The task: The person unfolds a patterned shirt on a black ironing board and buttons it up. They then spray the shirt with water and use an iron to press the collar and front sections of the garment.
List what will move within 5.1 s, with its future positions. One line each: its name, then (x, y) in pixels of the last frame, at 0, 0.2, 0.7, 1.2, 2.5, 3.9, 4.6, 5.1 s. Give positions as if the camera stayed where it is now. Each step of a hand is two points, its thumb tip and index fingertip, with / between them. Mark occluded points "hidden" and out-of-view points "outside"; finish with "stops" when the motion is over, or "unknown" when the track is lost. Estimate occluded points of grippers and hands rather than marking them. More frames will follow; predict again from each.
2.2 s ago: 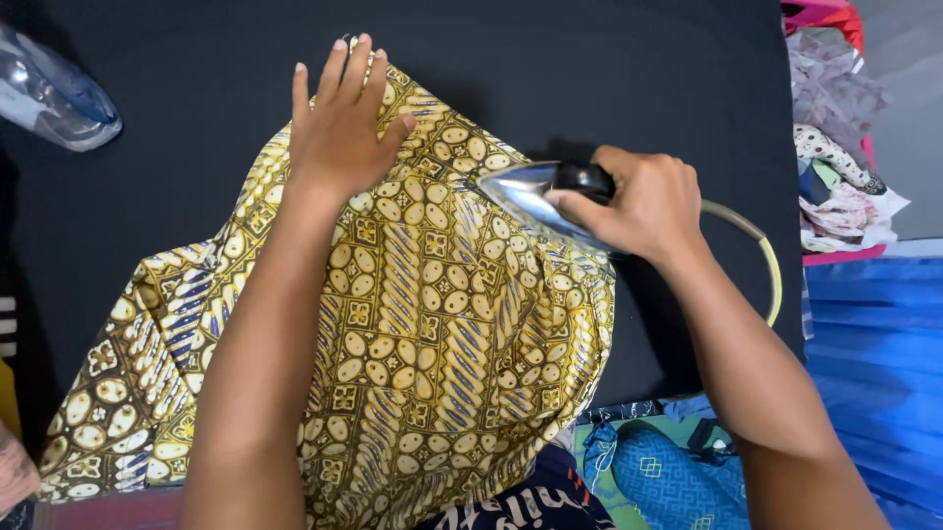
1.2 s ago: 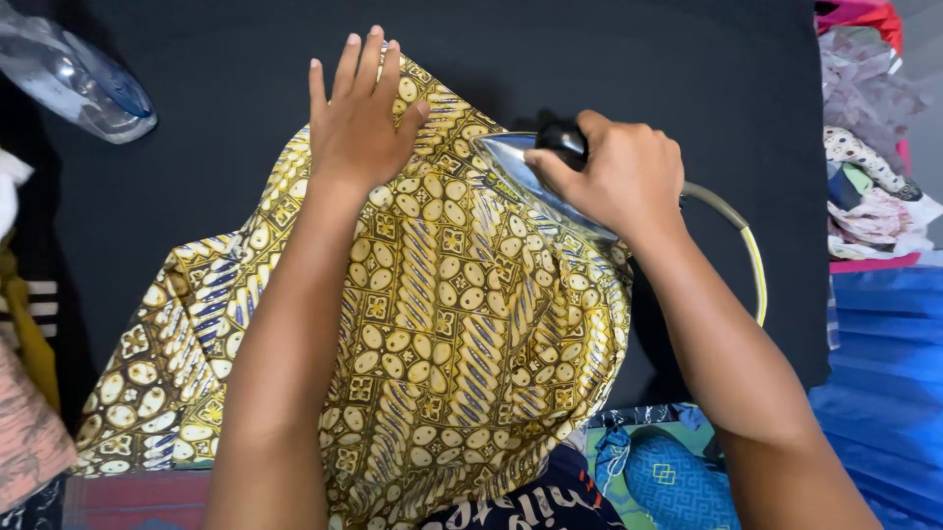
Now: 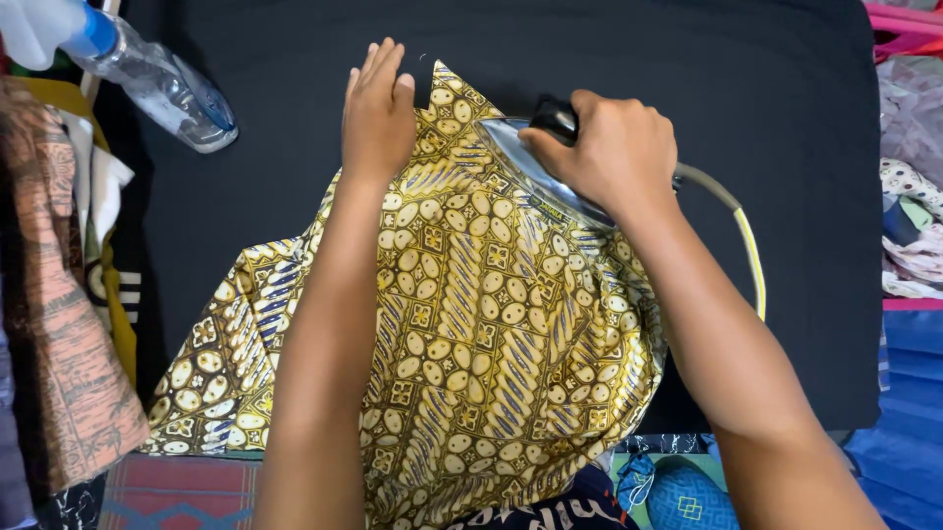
corded steel iron with black handle: (560, 159) (554, 157) (526, 131) (501, 99) (609, 196) (767, 267) outside (904, 285)
left hand: (400, 77)/(399, 45) (403, 84)/(390, 44) (404, 88)/(388, 45) (404, 87)/(387, 43) (404, 83)/(388, 32) (399, 44)/outside (429, 45)/outside (417, 51)/(396, 10)
right hand: (525, 134)/(580, 136) (516, 136)/(570, 133) (492, 104)/(549, 104) (469, 58)/(523, 60) (574, 176)/(616, 176) (738, 222)/(771, 233) outside (886, 300)/(888, 294)

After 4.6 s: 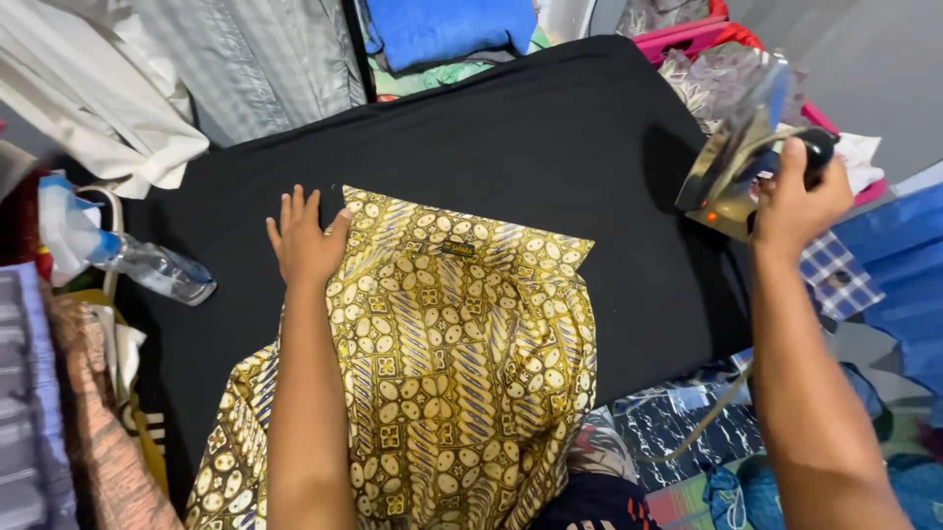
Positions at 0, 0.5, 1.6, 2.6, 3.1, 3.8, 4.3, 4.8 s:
yellow batik patterned shirt: (415, 368) (415, 368) (414, 378) (143, 444) outside (246, 377) (351, 364) (381, 369)
corded steel iron with black handle: (751, 162) (725, 222) stops
left hand: (345, 211)/(317, 192) (339, 217)/(321, 200) (334, 228)/(320, 220) unknown
right hand: (795, 144)/(788, 159) (755, 241)/(759, 236) (551, 298)/(569, 269) (275, 370)/(281, 287) outside (379, 152)/(383, 136) (535, 323)/(521, 310) (553, 367)/(551, 361)

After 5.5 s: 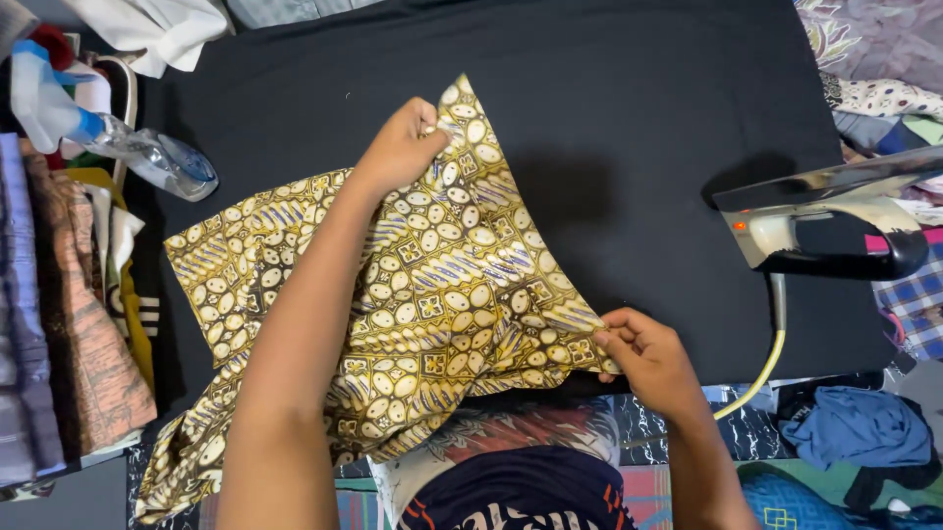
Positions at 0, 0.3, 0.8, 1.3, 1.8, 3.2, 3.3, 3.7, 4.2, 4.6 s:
yellow batik patterned shirt: (390, 294) (407, 279) (421, 272) (412, 266) (412, 270) (419, 282) stops
left hand: (443, 139)/(437, 127) (458, 112)/(430, 102) (467, 124)/(452, 103) (461, 106)/(436, 105) (427, 116)/(420, 119) (461, 100)/(453, 102) (464, 98)/(449, 99) (486, 103)/(461, 77) (534, 156)/(480, 97) (537, 157)/(482, 96)
right hand: (600, 338)/(594, 330) (652, 301)/(647, 296) (672, 250)/(668, 247) (642, 296)/(660, 297) (627, 320)/(623, 342) (621, 292)/(637, 253) (620, 293)/(637, 252) (626, 296)/(644, 252) (615, 307)/(646, 247) (634, 306)/(651, 262)

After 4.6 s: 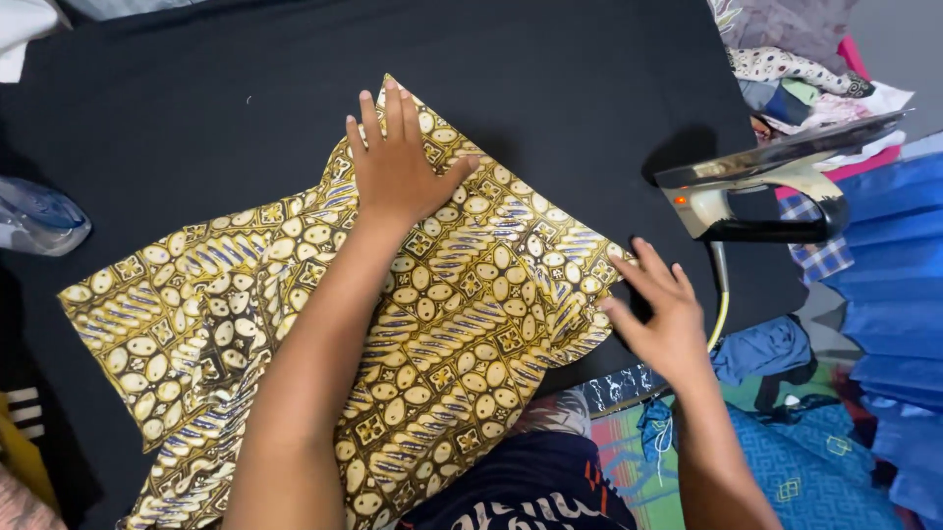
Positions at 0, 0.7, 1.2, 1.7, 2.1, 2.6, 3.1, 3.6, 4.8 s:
corded steel iron with black handle: (766, 184) (754, 160) (576, 246) (568, 246) (559, 238) (563, 225) (557, 231) (549, 208) (514, 194)
left hand: (479, 157)/(403, 92) (477, 156)/(401, 96) (433, 137)/(399, 95) (438, 141)/(398, 96) (442, 138)/(401, 93) (445, 137)/(404, 91) (444, 136)/(403, 88) (443, 137)/(403, 91) (394, 148)/(353, 143)
right hand: (602, 303)/(611, 257) (801, 189)/(780, 192) (572, 232)/(596, 212) (559, 232)/(605, 229) (545, 237)/(591, 225) (548, 217)/(592, 203) (548, 222)/(599, 217) (539, 189)/(597, 190) (497, 176)/(548, 175)

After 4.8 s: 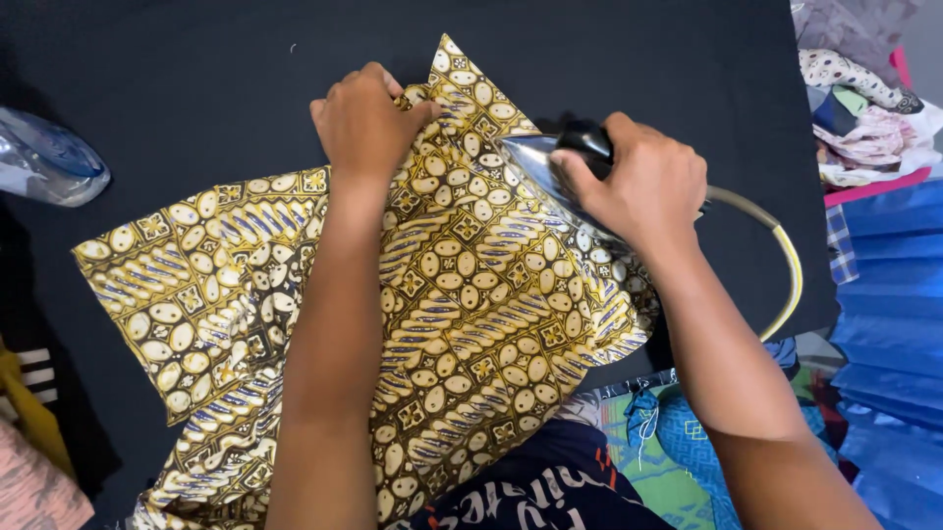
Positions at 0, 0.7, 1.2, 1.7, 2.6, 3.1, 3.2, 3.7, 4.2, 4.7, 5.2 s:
yellow batik patterned shirt: (390, 294) (380, 294) (380, 291) (376, 282) (379, 285) (375, 291) (373, 294) (378, 290) stops
corded steel iron with black handle: (578, 174) (538, 163) (515, 134) (499, 110) (484, 106) (479, 106) (479, 113) (485, 104) (503, 90) stops
left hand: (440, 106)/(396, 94) (387, 84)/(388, 109) (391, 79)/(381, 100) (396, 69)/(384, 85) (385, 72)/(371, 74) (387, 96)/(370, 113) (387, 95)/(370, 112) (386, 89)/(366, 113) (386, 93)/(366, 114) stops
right hand: (559, 152)/(612, 157) (523, 143)/(568, 140) (494, 113)/(544, 110) (464, 89)/(516, 78) (448, 91)/(501, 75) (449, 86)/(500, 74) (452, 98)/(504, 83) (453, 63)/(506, 67) (477, 36)/(523, 43) (470, 49)/(516, 56) (470, 39)/(517, 45)

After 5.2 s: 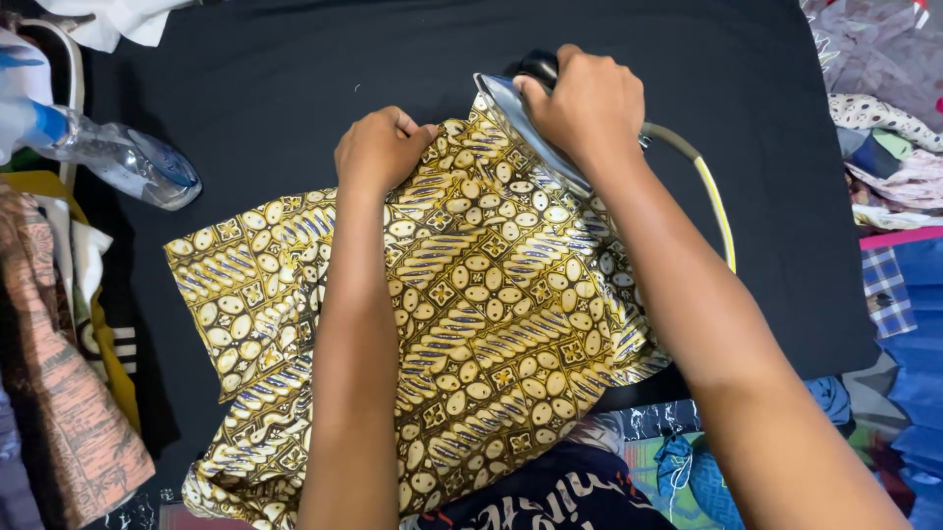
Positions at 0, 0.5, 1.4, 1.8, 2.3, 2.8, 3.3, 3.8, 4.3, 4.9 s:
corded steel iron with black handle: (542, 124) (539, 126) (552, 155) (553, 175) (559, 178) (568, 185) (587, 207) (604, 242) (626, 249) (613, 240)
right hand: (519, 78)/(563, 84) (514, 82)/(557, 84) (526, 126)/(571, 125) (528, 153)/(570, 142) (535, 154)/(581, 150) (545, 160)/(593, 158) (566, 183)/(615, 178) (580, 222)/(627, 216) (607, 227)/(656, 228) (596, 220)/(645, 221)

